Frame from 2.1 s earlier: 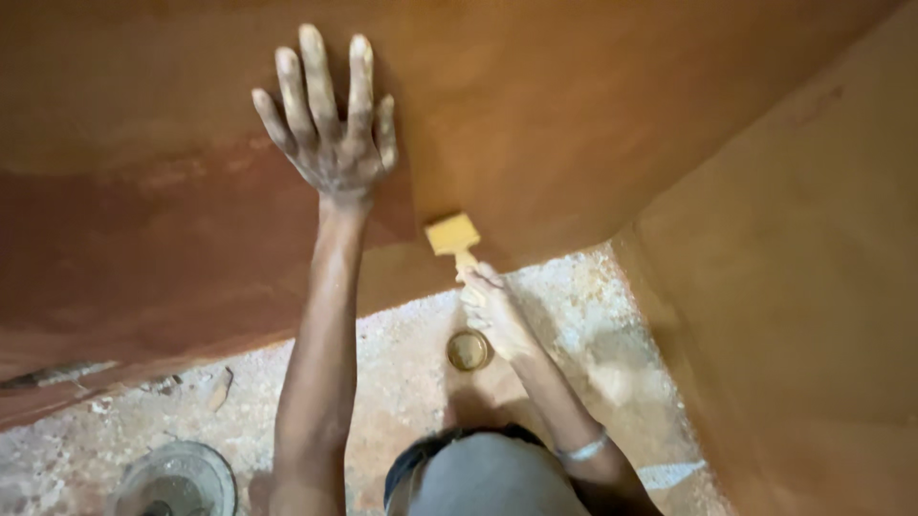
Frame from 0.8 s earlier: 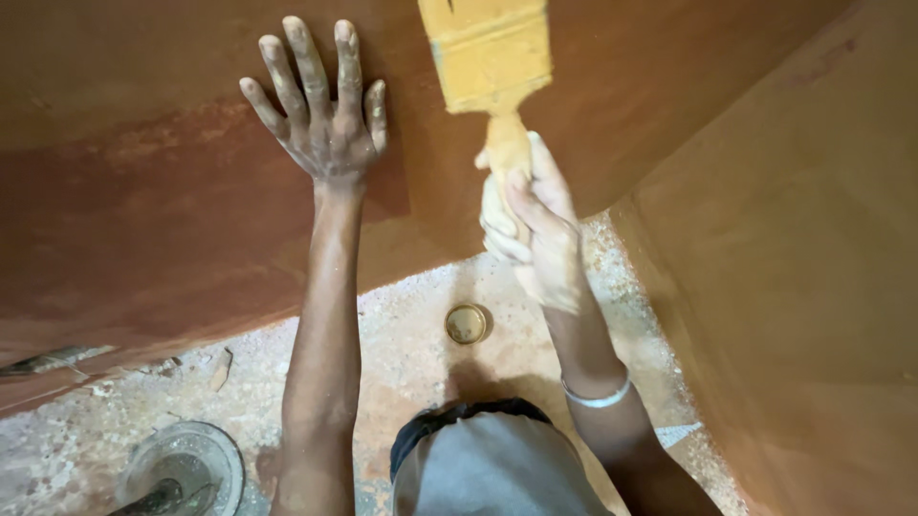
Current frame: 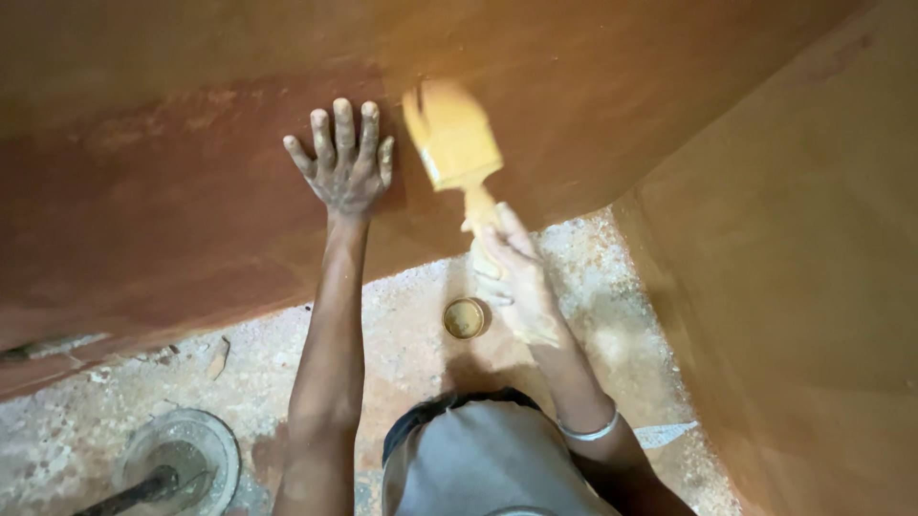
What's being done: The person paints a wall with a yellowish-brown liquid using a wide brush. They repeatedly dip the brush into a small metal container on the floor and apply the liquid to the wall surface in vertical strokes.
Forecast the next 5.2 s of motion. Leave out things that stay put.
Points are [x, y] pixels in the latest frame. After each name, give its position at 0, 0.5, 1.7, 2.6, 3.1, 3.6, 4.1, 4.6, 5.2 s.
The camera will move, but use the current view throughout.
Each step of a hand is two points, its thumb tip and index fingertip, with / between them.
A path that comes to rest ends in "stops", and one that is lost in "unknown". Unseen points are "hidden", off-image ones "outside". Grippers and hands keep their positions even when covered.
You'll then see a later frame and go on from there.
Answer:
wide yellow paintbrush: [465, 163] [459, 249] [449, 208] [466, 191] [460, 256] [485, 175] [467, 249] [476, 205] [486, 165]
left hand: [384, 134]/[369, 100] [397, 185]/[379, 156] [391, 239]/[388, 187] [396, 244]/[388, 188] [404, 255]/[387, 200] [399, 261]/[387, 204] [423, 257]/[410, 203] [417, 256]/[401, 205] [410, 259]/[394, 205]
right hand: [491, 233]/[480, 218] [467, 272]/[465, 272] [466, 250]/[461, 253] [488, 238]/[476, 241] [468, 278]/[464, 276] [505, 241]/[492, 227] [474, 268]/[473, 273] [487, 252]/[478, 245] [509, 234]/[490, 224]

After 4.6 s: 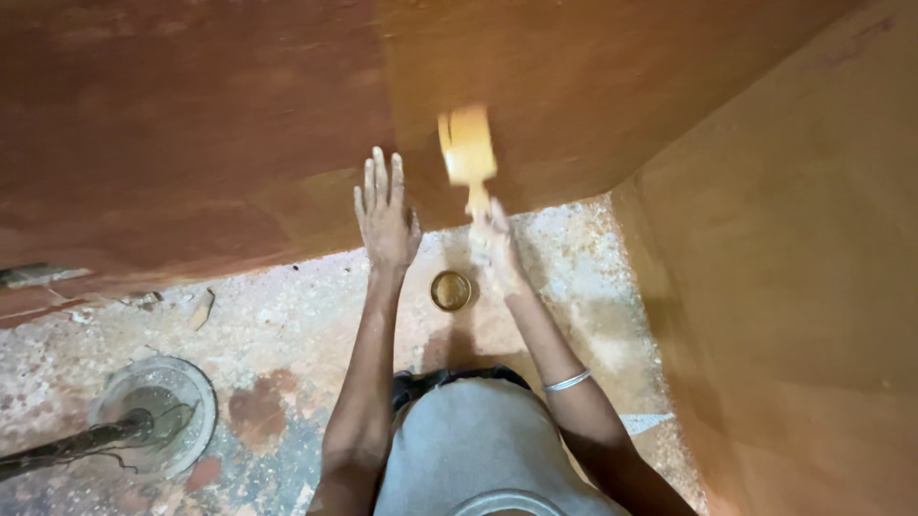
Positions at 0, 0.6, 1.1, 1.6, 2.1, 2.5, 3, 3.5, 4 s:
wide yellow paintbrush: [472, 165] [481, 110] [445, 220] [473, 210] [456, 279] [453, 285] [462, 294] [478, 306] [483, 307]
left hand: [407, 212]/[394, 155] [399, 213]/[386, 153] [397, 209]/[385, 150] [406, 243]/[390, 198] [423, 319]/[408, 305] [432, 310]/[415, 298] stops
right hand: [478, 214]/[470, 206] [498, 185]/[480, 174] [451, 234]/[446, 244] [490, 251]/[487, 233] [475, 295]/[469, 276] [458, 291]/[459, 281] [474, 298]/[471, 292] [499, 311]/[496, 304] [505, 313]/[500, 305]

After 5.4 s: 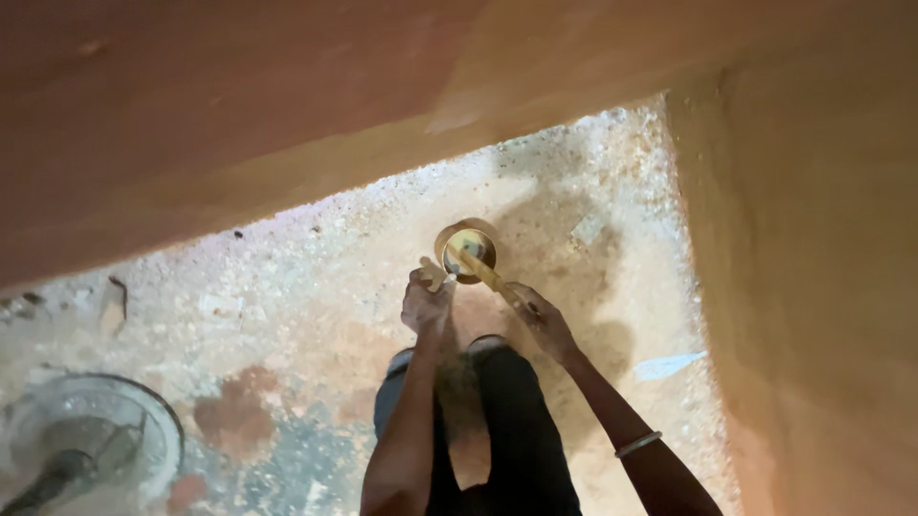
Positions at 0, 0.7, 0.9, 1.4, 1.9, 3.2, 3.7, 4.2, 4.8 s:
wide yellow paintbrush: [483, 272] [491, 276] [495, 280] [493, 275] [507, 293] [726, 43] hidden hidden hidden
left hand: [454, 281]/[425, 273] [447, 286]/[419, 277] [445, 288]/[417, 280] [447, 286]/[417, 278] [425, 267]/[396, 242] unknown
right hand: [515, 302]/[511, 286] [520, 300]/[525, 277] [529, 311]/[531, 292] [535, 313]/[517, 287] [526, 332]/[531, 302] [699, 282]/[613, 244] [791, 265]/[630, 210] unknown

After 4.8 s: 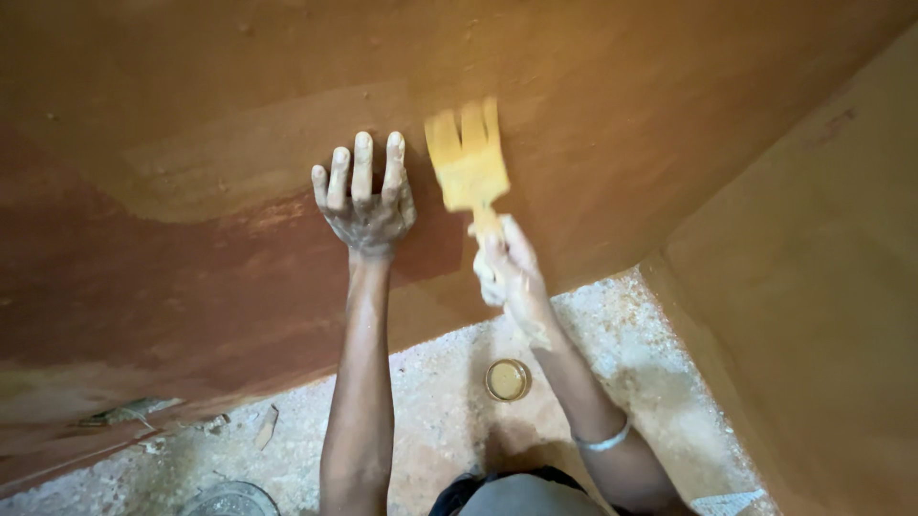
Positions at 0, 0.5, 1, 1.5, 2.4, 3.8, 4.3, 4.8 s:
wide yellow paintbrush: [473, 181] [471, 245] [474, 193] [483, 212] [487, 180] [470, 275] [484, 168] [489, 201]
left hand: [397, 166]/[398, 140] [394, 165]/[393, 135] [395, 166]/[395, 137] [393, 166]/[394, 135] [415, 198]/[403, 171] stops
right hand: [495, 240]/[477, 239] [486, 278]/[475, 283] [494, 251]/[481, 247] [505, 267]/[491, 269] [521, 253]/[500, 254] [483, 308]/[478, 312] [504, 232]/[486, 232] [521, 272]/[505, 254]

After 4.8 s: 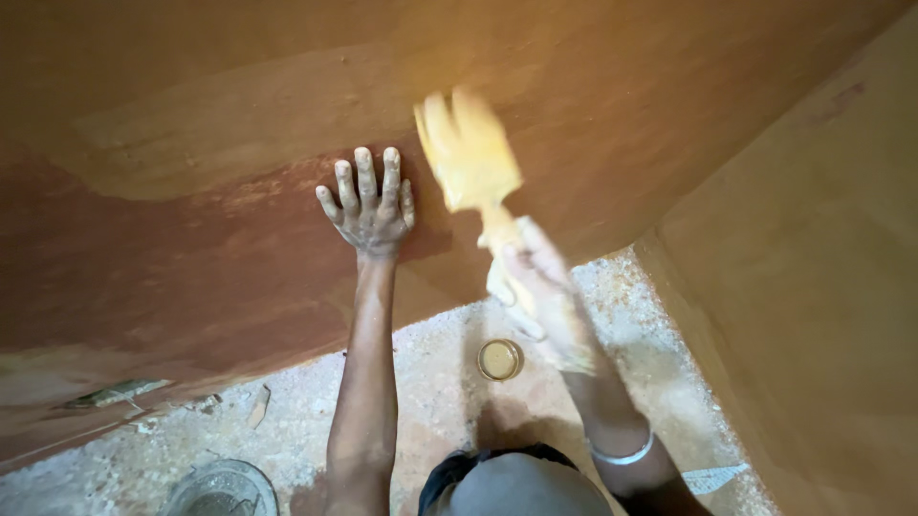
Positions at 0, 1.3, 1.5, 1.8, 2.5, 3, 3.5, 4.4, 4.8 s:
wide yellow paintbrush: [479, 178] [484, 241] [479, 260] [478, 140] [494, 164] [484, 282] [524, 142] [467, 216] [464, 300]
left hand: [403, 177]/[391, 149] [402, 176]/[390, 147] [403, 177]/[392, 149] [402, 177]/[391, 149] [400, 176]/[389, 149] [402, 174]/[387, 145] [397, 178]/[384, 150] [399, 218]/[387, 195] [409, 225]/[395, 207]
right hand: [512, 253]/[496, 234] [494, 283]/[487, 284] [489, 290]/[480, 290] [510, 228]/[486, 216] [526, 243]/[510, 233] [491, 307]/[488, 307] [550, 221]/[524, 208] [479, 265]/[470, 261] [466, 320]/[465, 324]

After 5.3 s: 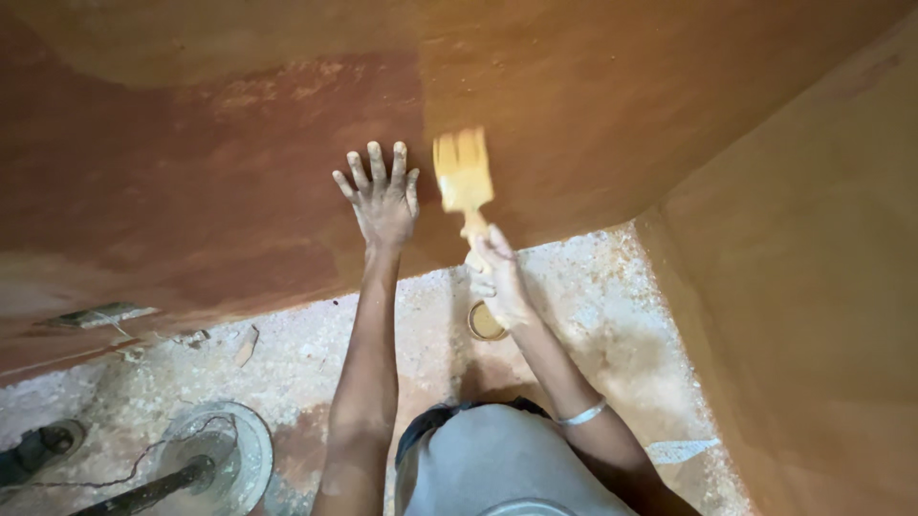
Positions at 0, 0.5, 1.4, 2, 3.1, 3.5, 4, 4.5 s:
wide yellow paintbrush: [466, 189] [469, 178] [471, 179] [490, 177] [461, 251] [463, 182] [461, 202] [458, 244]
left hand: [414, 170]/[400, 142] [407, 224]/[405, 169] [418, 239]/[411, 180] stops
right hand: [480, 241]/[472, 236] [491, 237]/[476, 231] [486, 238]/[472, 229] [499, 237]/[486, 223] [462, 271]/[462, 275] [479, 241]/[467, 229] [477, 253]/[467, 247] [462, 269]/[458, 271]

